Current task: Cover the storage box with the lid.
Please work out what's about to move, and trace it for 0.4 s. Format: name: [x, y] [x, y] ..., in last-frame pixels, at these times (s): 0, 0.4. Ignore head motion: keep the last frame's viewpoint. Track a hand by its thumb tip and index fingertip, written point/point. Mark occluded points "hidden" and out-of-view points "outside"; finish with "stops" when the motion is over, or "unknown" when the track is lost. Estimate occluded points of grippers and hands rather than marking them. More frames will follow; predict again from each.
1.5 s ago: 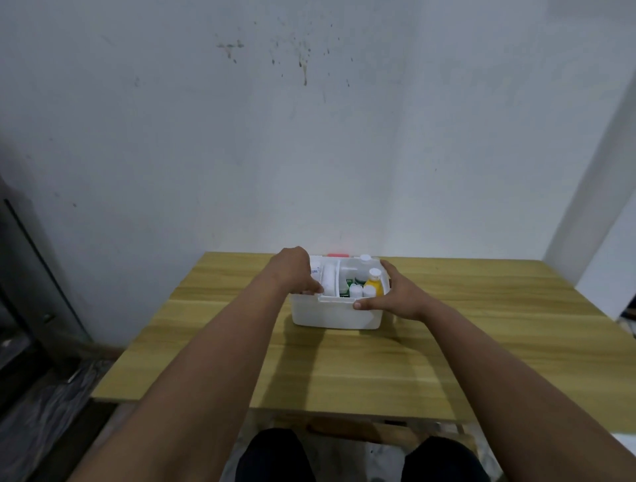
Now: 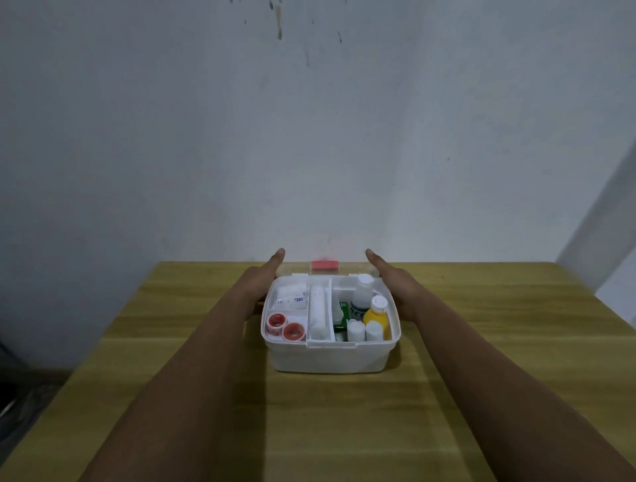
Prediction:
clear box lid with red handle and latch: [325, 269] [329, 249]
left hand: [284, 249]/[283, 281] [291, 224]/[281, 249]
right hand: [364, 250]/[366, 274] [367, 230]/[369, 245]

